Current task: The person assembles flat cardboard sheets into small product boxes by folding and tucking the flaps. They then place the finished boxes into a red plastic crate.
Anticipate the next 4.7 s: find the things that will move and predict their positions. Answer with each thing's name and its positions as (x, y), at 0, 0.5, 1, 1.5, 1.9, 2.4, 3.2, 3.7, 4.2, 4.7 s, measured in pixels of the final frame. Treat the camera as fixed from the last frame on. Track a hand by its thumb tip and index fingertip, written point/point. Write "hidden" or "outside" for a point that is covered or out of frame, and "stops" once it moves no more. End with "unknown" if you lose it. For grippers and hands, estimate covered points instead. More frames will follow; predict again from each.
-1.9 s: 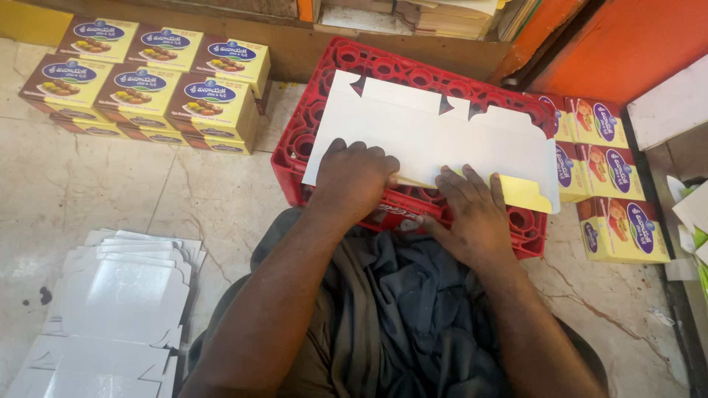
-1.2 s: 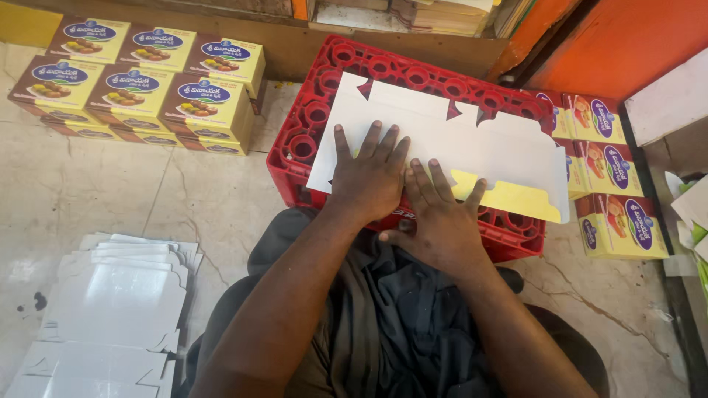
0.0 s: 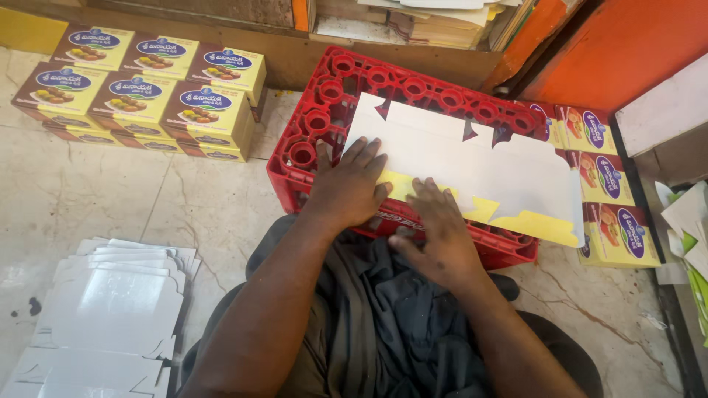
left hand: (387, 187)/(381, 156) (440, 222)/(439, 221) (430, 231)/(429, 229) (444, 205)/(444, 200) (440, 221)/(442, 213) (431, 193)/(431, 187) (444, 203)/(450, 209) (463, 221)/(451, 206) (370, 191)/(362, 164) (364, 185)/(372, 171)
right hand: (395, 240)/(412, 199) (459, 221)/(477, 197) (449, 233)/(457, 205) (476, 226)/(479, 200) (492, 234)/(476, 200) (459, 235)/(460, 210) (471, 217)/(469, 206) (421, 232)/(433, 201) (413, 228)/(434, 184) (418, 225)/(437, 191)

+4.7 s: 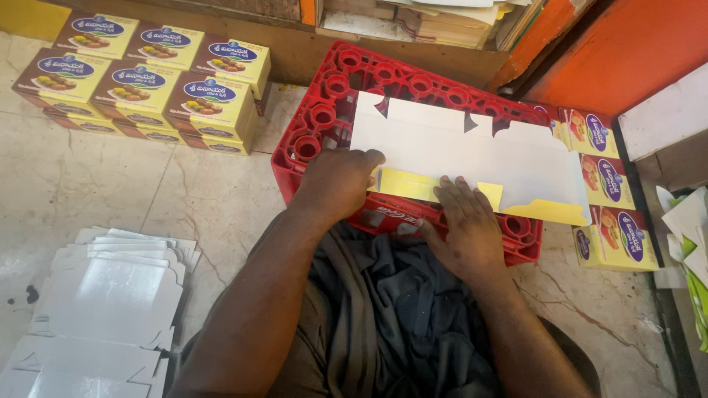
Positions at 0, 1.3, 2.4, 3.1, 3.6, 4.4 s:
white cardboard box blank with yellow and maroon print: (465, 161) (458, 158) (429, 158) (469, 157) (477, 166) (477, 164)
left hand: (369, 179)/(377, 166) (397, 160)/(376, 162) (416, 222)/(406, 203) (425, 234)/(415, 220) (408, 213)/(414, 178) (398, 181)/(389, 143)
right hand: (422, 221)/(442, 188) (431, 232)/(441, 204) (456, 237)/(462, 210) (453, 235)/(463, 208) (440, 217)/(456, 182) (425, 232)/(442, 181)

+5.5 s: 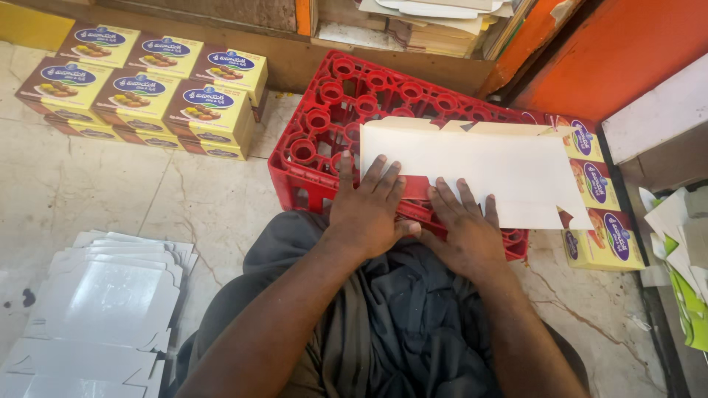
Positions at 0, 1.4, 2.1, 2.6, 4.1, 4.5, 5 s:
white cardboard box blank with yellow and maroon print: (467, 171) (443, 169) (443, 170) (428, 165) (427, 153) (418, 151) (386, 148)
left hand: (417, 228)/(399, 176) (426, 223)/(411, 174) (421, 221)/(409, 167) (421, 220)/(412, 185) (417, 219)/(410, 185) (416, 228)/(402, 191) (442, 241)/(436, 198)
right hand: (420, 235)/(435, 190) (413, 238)/(423, 187) (426, 241)/(437, 190) (455, 230)/(458, 207) (458, 238)/(473, 196) (452, 231)/(472, 194) (474, 237)/(479, 202)

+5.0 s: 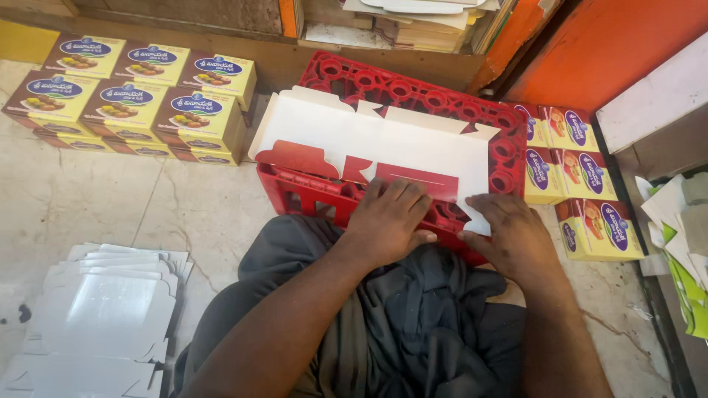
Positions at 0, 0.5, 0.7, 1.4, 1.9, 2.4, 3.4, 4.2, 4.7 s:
white cardboard box blank with yellow and maroon print: (374, 149) (376, 148) (375, 148) (391, 141) (397, 146) (412, 133) (469, 206) (513, 199) (481, 211)
left hand: (434, 241)/(426, 199) (432, 231)/(426, 201) (427, 235)/(424, 201) (423, 221)/(415, 191) (422, 219)/(421, 186) (339, 147)/(313, 136) (436, 270)/(439, 177) (440, 247)/(437, 211) (460, 264)/(448, 208)
right hand: (466, 237)/(470, 200) (474, 202)/(485, 184) (471, 200)/(482, 188) (457, 202)/(470, 205) (431, 231)/(449, 206) (428, 228)/(439, 224) (466, 205)/(488, 167) (522, 185)/(574, 156) (533, 202)/(547, 200)

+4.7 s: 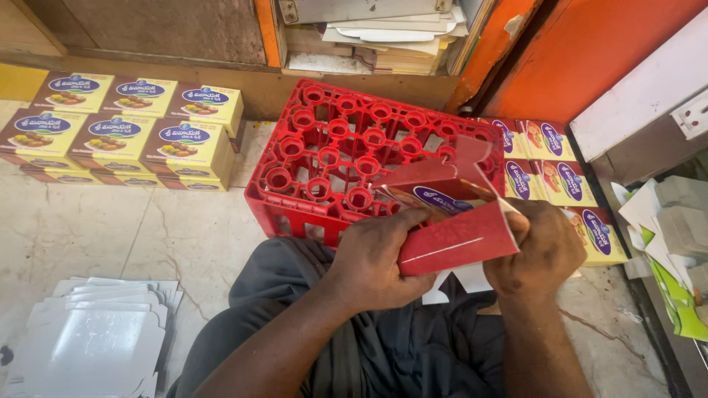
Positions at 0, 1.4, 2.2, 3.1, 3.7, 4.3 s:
white cardboard box blank with yellow and maroon print: (456, 216) (385, 180) (398, 143) (385, 162) (390, 163) (403, 166)
left hand: (439, 266)/(424, 214) (420, 222)/(392, 193) (349, 187)/(340, 160) (375, 198)/(368, 181) (384, 221)/(389, 199) (388, 230)/(397, 211)
right hand: (502, 205)/(515, 203) (462, 224)/(458, 209) (485, 210)/(526, 176) (453, 227)/(460, 206) (427, 219)/(425, 211) (428, 217)/(424, 211)

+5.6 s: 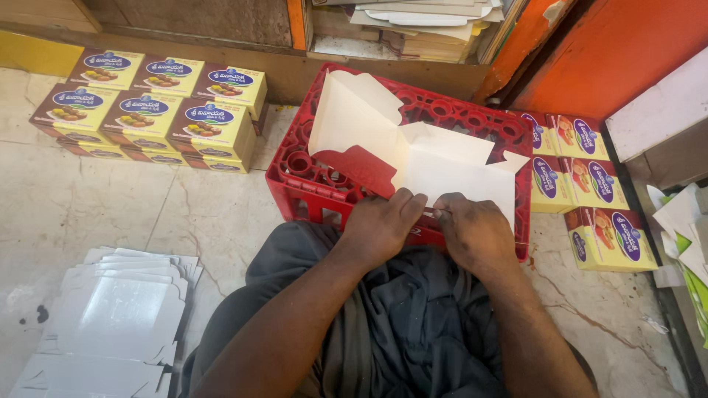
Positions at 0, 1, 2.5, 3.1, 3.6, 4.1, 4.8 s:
white cardboard box blank with yellow and maroon print: (412, 157) (424, 156) (392, 173) (390, 209) (397, 219) (395, 226) (494, 100)
left hand: (408, 218)/(419, 198) (426, 224)/(437, 201) (409, 137)/(410, 118) (401, 161)/(393, 157) (405, 170)/(402, 167) (415, 185)/(411, 179) (429, 198)/(423, 177)
right hand: (439, 211)/(443, 205) (479, 158)/(498, 129) (476, 177)/(474, 163) (471, 181)/(469, 168) (469, 191)/(458, 179) (466, 190)/(459, 184) (527, 165)/(538, 150)

